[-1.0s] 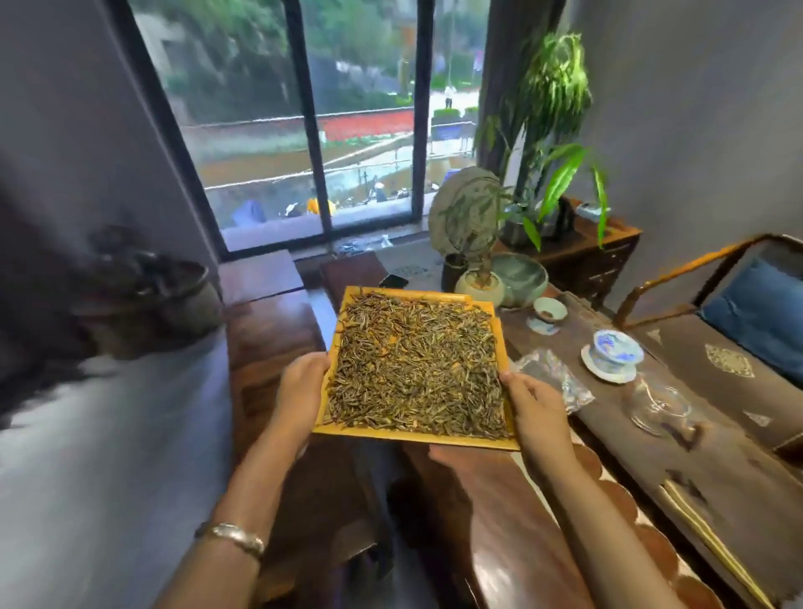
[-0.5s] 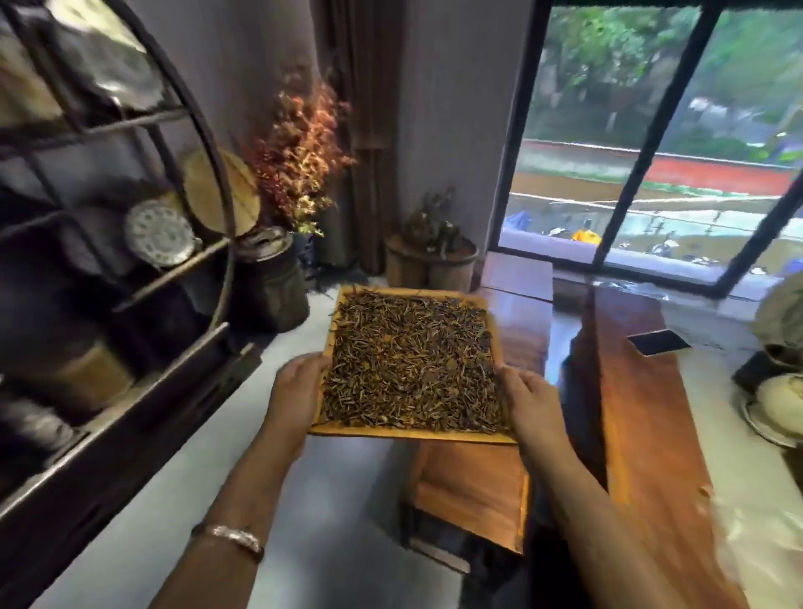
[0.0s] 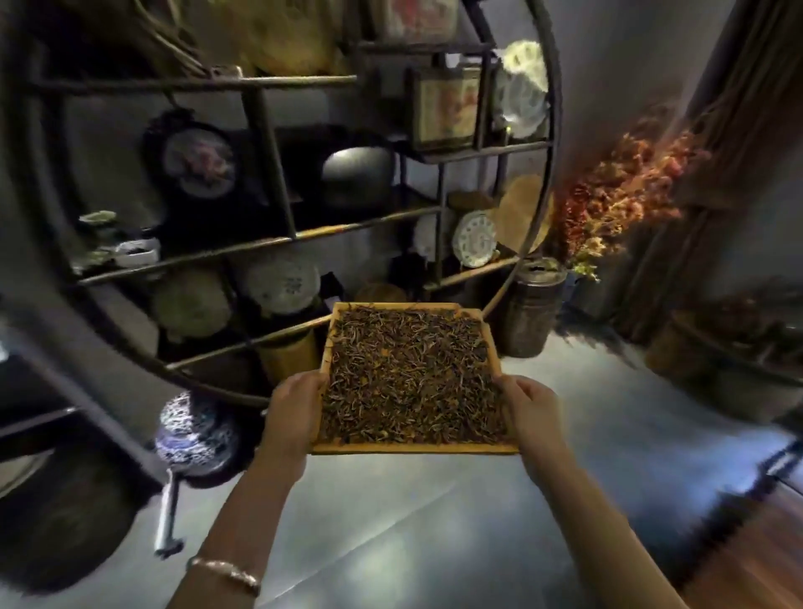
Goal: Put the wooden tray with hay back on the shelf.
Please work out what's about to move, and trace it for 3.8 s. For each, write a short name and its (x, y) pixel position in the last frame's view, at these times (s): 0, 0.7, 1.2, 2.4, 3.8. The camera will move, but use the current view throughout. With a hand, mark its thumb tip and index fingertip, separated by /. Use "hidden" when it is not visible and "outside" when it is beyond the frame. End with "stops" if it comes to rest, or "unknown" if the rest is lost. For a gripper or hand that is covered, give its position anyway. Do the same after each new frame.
wooden tray of dried leaves: (412, 377) (195, 301) (221, 237) (234, 238) (231, 225)
left hand: (324, 376)/(347, 379) (117, 318)/(133, 320) (171, 248)/(179, 249) (191, 246)/(195, 250) (202, 258)/(194, 256)
right hand: (495, 374)/(480, 392) (255, 283)/(250, 295) (267, 227)/(262, 235) (274, 229)/(276, 242) (277, 245)/(281, 243)

